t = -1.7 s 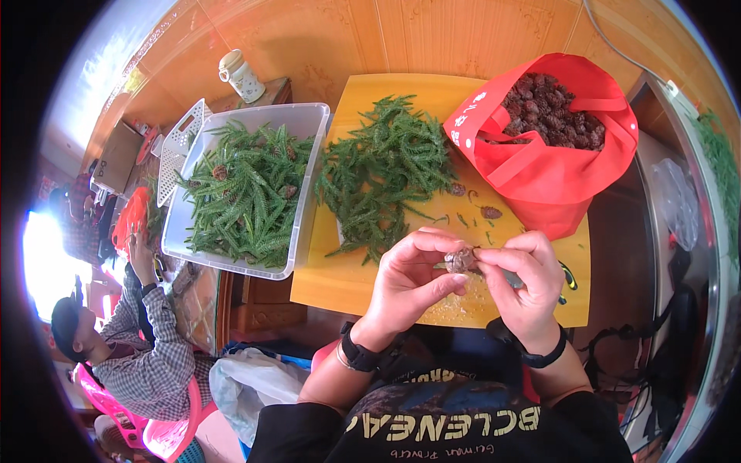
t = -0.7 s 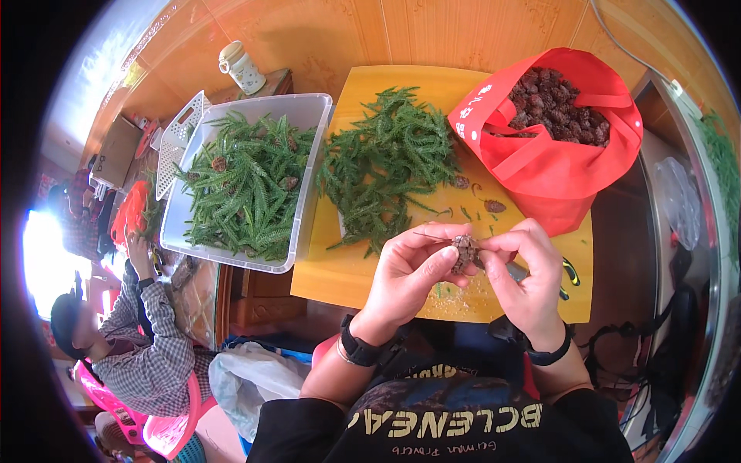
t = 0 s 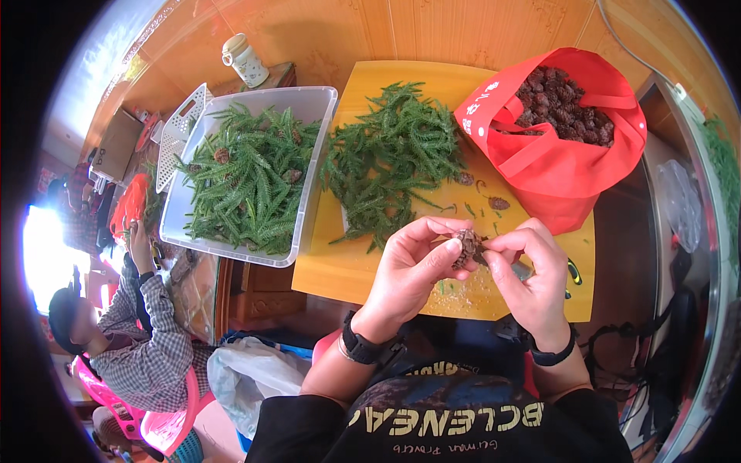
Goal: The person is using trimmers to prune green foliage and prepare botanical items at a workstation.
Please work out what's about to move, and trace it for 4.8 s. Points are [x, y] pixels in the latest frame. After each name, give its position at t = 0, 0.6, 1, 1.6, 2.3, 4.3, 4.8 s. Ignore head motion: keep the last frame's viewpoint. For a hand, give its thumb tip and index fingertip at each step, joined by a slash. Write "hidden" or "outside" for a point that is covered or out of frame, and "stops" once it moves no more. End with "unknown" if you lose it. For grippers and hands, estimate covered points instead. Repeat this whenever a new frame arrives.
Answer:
small brown pine cone with wire: [465, 247] [467, 250] [464, 250] [464, 254] [463, 273] [468, 261] [474, 267]
left hand: [452, 243]/[464, 220] [457, 248]/[466, 224] [456, 250]/[463, 229] [450, 241]/[464, 237] [445, 254]/[467, 258] [461, 256]/[469, 246] [469, 268]/[473, 256]

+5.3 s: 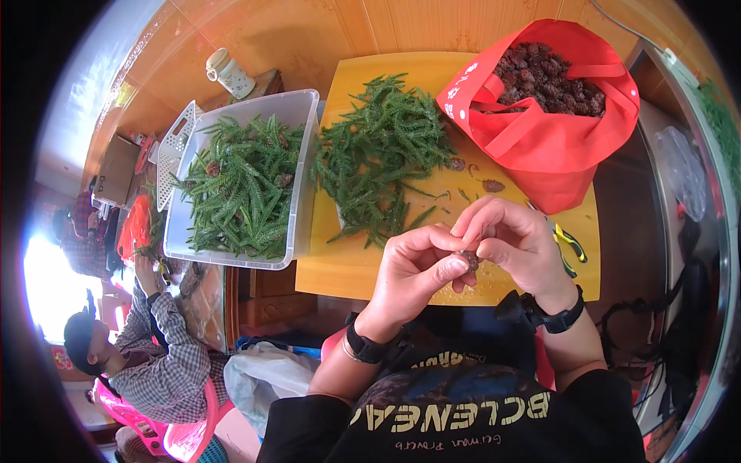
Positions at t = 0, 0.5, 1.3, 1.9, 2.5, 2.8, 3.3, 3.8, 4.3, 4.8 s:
small brown pine cone with wire: [468, 262] [471, 266] [470, 252] [475, 252] [455, 236] [451, 234] [453, 237] [451, 241] [447, 236] [454, 232]
yellow and black pliers: [562, 237] [562, 237] [562, 237] [562, 237] [554, 234] [566, 238] [518, 257] [511, 255] stops
left hand: [459, 265]/[465, 248] [464, 270]/[473, 252] [479, 268]/[467, 244] [473, 262]/[472, 243] [439, 236]/[450, 219] [434, 229]/[442, 216] [439, 237]/[443, 219] [439, 240]/[442, 224] [452, 246]/[445, 227] [451, 240]/[442, 220]
right hand: [486, 249]/[468, 239] [483, 270]/[484, 255] [481, 251]/[484, 245] [488, 259]/[494, 246] [560, 255]/[571, 234] [568, 261]/[578, 260] [522, 288]/[522, 274] [516, 284]/[526, 270] [514, 282]/[530, 276] [518, 275]/[532, 269]

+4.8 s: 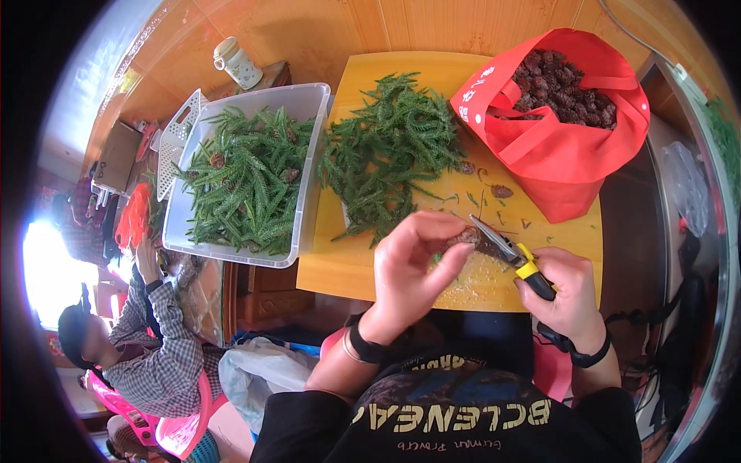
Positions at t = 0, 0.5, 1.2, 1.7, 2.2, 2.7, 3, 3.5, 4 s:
small brown pine cone with wire: [465, 238] [466, 235] [458, 222] [460, 223] [504, 255] [517, 249] [517, 250] [498, 264] [498, 267]
yellow and black pliers: [522, 262] [522, 261] [560, 250] [556, 242] stops
green pine sprig: hidden hidden hidden hidden [409, 251] [437, 249] [432, 236] [448, 227] [457, 239]
left hand: [462, 247]/[455, 226] [465, 243]/[458, 222] [461, 235]/[445, 211] [456, 234]/[446, 220] [495, 267]/[489, 252] [441, 262]/[426, 243] [424, 253]/[419, 232] [421, 236]/[418, 203] [406, 229]/[422, 210]
right hand: [525, 283]/[538, 279] [522, 282]/[535, 278] [562, 278]/[563, 270] [559, 268]/[570, 262] [502, 264]/[497, 239] [517, 250]/[509, 232] [516, 252]/[508, 234] [500, 267]/[489, 251] [492, 273]/[483, 257]

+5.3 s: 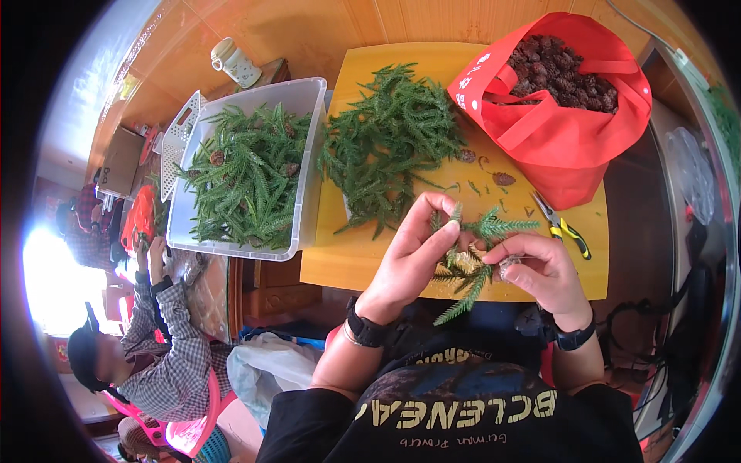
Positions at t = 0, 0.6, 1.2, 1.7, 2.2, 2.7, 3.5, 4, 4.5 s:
small brown pine cone with wire: [509, 266] [510, 258] [510, 260] [531, 263] [497, 256] [496, 250] hidden hidden hidden
green pine sprig: [475, 255] [477, 249] [479, 251] [485, 235] [483, 234] [489, 232] [487, 238] [494, 242] [497, 247]
left hand: [460, 230]/[448, 208] [468, 249]/[455, 227] [470, 239]/[452, 228] [460, 230]/[451, 220] [468, 245]/[458, 237] [477, 253]/[470, 245] [484, 268]/[474, 250] [488, 272]/[483, 252] [486, 273]/[480, 259]
right hand: [502, 276]/[488, 260] [500, 261]/[490, 250] [501, 266]/[488, 253] [516, 275]/[519, 241] [491, 267]/[501, 242] [493, 259]/[502, 205] [493, 263]/[494, 212] [499, 263]/[504, 229] [513, 257]/[540, 192]

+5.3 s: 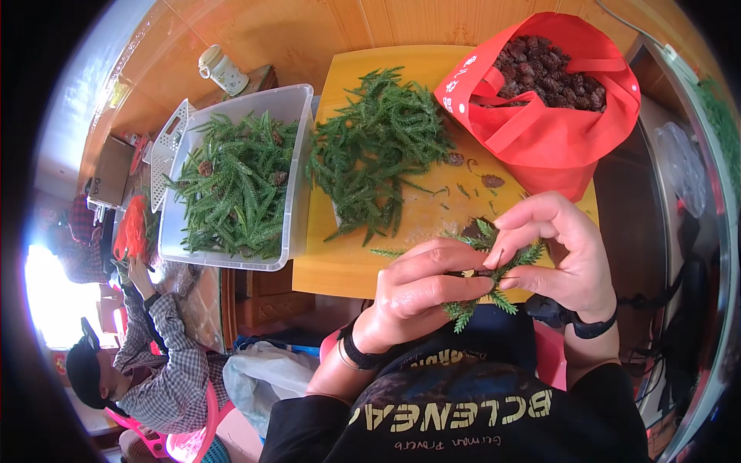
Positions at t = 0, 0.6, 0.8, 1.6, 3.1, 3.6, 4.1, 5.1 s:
small brown pine cone with wire: hidden hidden hidden hidden [449, 309] [448, 311] [447, 296] [444, 266]
yellow and black pliers: [554, 225] [554, 225] [554, 225] hidden [535, 268] [532, 270] [542, 249] [558, 249]
green pine sprig: [486, 273] [483, 277] [485, 277] [493, 244] [471, 304] [467, 306] [454, 269] [443, 256]
left hand: [465, 294]/[487, 282] [486, 298]/[490, 286] [485, 304]/[493, 288] [479, 276]/[499, 263] [435, 321]/[430, 282] [435, 325]/[433, 286] [448, 287]/[441, 265] [437, 277]/[425, 251]
right hand: [501, 286]/[504, 230] [501, 290]/[511, 268] [503, 286]/[519, 272] [508, 261]/[526, 258] [543, 304]/[561, 276] [541, 303]/[560, 273] [548, 284]/[580, 262] [568, 306]/[575, 257]

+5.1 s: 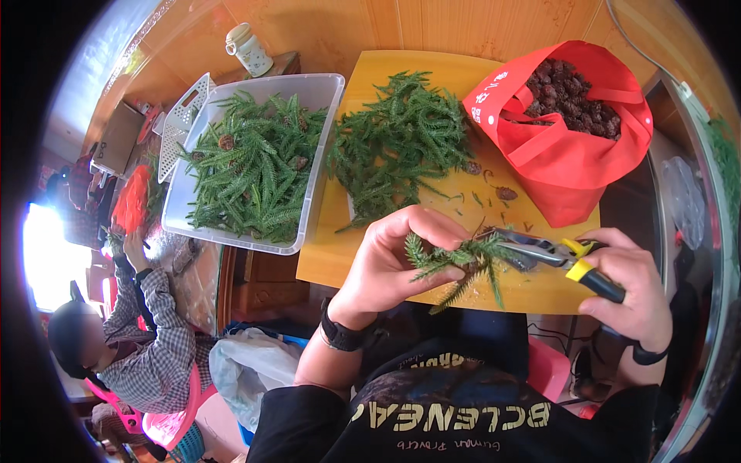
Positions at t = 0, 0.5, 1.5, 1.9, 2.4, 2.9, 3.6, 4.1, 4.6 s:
small brown pine cone with wire: [469, 265] [465, 286] hidden hidden hidden [454, 277] [461, 288] hidden hidden
yellow and black pliers: [571, 260] [543, 264] [554, 245] [540, 248] [561, 270] [546, 262] [540, 219] [523, 209] [523, 209]
green pine sprig: [469, 256] [482, 282] [476, 247] [459, 208] [464, 252] [471, 274] [477, 290] [493, 296] [468, 265]
left hand: [459, 276]/[453, 248] [454, 294]/[445, 256] [468, 261]/[478, 244] [453, 241]/[477, 225] [471, 268]/[461, 245] [455, 259]/[455, 240] [465, 270]/[469, 261] [493, 286]/[491, 279] [487, 266]/[486, 257]
right hand: [575, 313]/[583, 270] [556, 310]/[541, 275] [553, 289]/[585, 272] [538, 295]/[560, 278] [571, 324]/[579, 285] [559, 307]/[552, 270] [546, 245]/[558, 236] [507, 297]/[525, 261] [511, 268]/[527, 252]

